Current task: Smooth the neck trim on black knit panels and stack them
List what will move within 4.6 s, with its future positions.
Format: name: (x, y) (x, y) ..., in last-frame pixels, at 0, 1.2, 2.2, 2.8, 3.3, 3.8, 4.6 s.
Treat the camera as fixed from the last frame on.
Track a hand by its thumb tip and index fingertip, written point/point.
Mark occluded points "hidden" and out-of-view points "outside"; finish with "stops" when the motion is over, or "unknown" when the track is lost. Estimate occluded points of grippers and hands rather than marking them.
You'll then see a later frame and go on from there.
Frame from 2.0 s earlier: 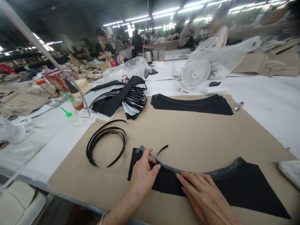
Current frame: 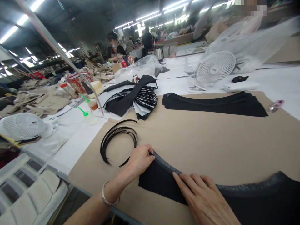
black knit panel with curved gray edge: (206, 199) (208, 200) (205, 199) (217, 204) (214, 204) (215, 205) (218, 202)
curved black neck trim strip: (204, 187) (205, 188) (202, 188) (210, 191) (207, 191) (208, 192) (243, 190)
left hand: (152, 157)/(153, 157) (152, 154)/(151, 155) (144, 163)/(152, 158) (144, 166)/(150, 161) (145, 167)/(152, 161) (144, 167)/(151, 162) (152, 170)/(153, 159)
right hand: (195, 195)/(176, 177) (192, 193)/(175, 176) (177, 180)/(169, 172) (155, 162)/(154, 157) (154, 162)/(153, 156) (159, 158)/(156, 157) outside

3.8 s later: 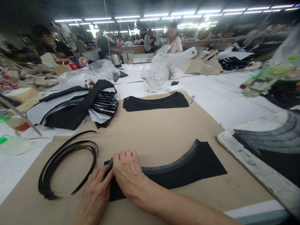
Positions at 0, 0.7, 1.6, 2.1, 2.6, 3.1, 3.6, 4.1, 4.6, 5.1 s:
black knit panel with curved gray edge: (167, 179) (165, 177) (167, 181) (168, 188) (165, 194) (162, 194) (165, 194) (167, 192) stops
curved black neck trim strip: (162, 172) (176, 160) hidden hidden (259, 180) (258, 188) (264, 196) (259, 192) (260, 192) (259, 190)
left hand: (107, 178)/(115, 169) (115, 177)/(116, 166) (115, 177)/(116, 166) (112, 179)/(114, 165) (105, 186)/(109, 173) (134, 207)/(142, 192) (145, 199)/(152, 188) (159, 191)/(166, 179) (158, 191)/(165, 179) (152, 197)/(159, 186)
right hand: (120, 162)/(117, 162) (200, 141)/(205, 149) unknown

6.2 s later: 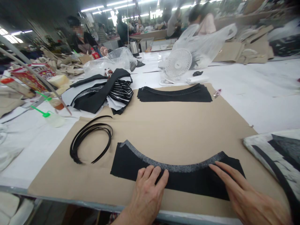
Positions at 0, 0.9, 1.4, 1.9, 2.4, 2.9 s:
curved black neck trim strip: (291, 197) (255, 186) (256, 187) (257, 187) (257, 188) (272, 201)
left hand: (160, 182)/(168, 171) (161, 177)/(168, 165) (161, 177)/(167, 166) (158, 176)/(164, 168) (158, 179)/(162, 172) (153, 180)/(159, 172)
right hand: (235, 188)/(213, 164) (195, 185)/(172, 167) (195, 185)/(173, 167) (194, 186)/(172, 166) (196, 184)/(174, 164) (209, 185)/(189, 171)

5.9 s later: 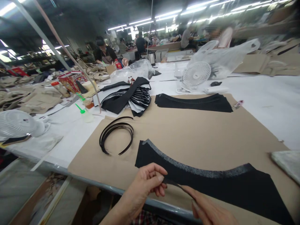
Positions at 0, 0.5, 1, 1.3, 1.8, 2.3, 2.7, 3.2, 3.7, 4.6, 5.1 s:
curved black neck trim strip: (202, 211) (191, 204) (185, 172) (183, 168) (180, 165) (181, 167) (181, 167) (181, 167) (182, 167) (185, 168) (186, 168)
left hand: (166, 176)/(166, 175) (161, 168)/(158, 165) (150, 149)/(149, 152) (149, 144)/(148, 145) (148, 143)/(149, 145) (149, 143)/(149, 145) (149, 144)/(149, 146) (147, 144)/(149, 146) (148, 144)/(149, 142) (151, 158)/(160, 153) (151, 159)/(163, 155)

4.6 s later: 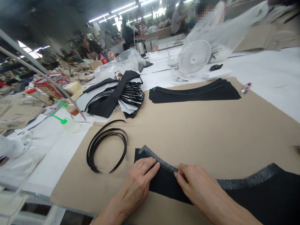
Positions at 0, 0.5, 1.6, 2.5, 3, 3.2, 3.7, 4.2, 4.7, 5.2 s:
curved black neck trim strip: (195, 183) (195, 182) (206, 186) stops
left hand: (150, 173)/(161, 165) (150, 175)/(165, 168) (150, 178)/(172, 172) (169, 187)/(185, 177) (202, 202)/(212, 188) (199, 201)/(213, 189) (208, 205)/(216, 192) (232, 210)/(248, 194) (250, 211)/(255, 195) (250, 207)/(253, 193)
right hand: (179, 172)/(181, 182) (180, 173)/(182, 182) (211, 182)/(217, 195) (212, 184)/(217, 185) (242, 190)/(251, 199) (250, 191)/(256, 199) (242, 187)/(249, 192) (253, 190)/(264, 189) (279, 186)/(283, 188) (277, 186)/(284, 178)

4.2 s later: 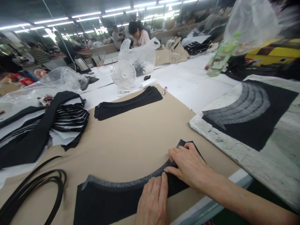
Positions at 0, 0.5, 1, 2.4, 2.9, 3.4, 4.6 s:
left hand: (159, 193)/(165, 173) (168, 185)/(170, 170) (170, 181)/(170, 169) stops
right hand: (170, 167)/(174, 163) (180, 155)/(181, 156) (180, 156)/(181, 149) (184, 144)/(182, 140) (185, 144)/(183, 142) (186, 145)/(184, 141) (183, 143)/(186, 146)

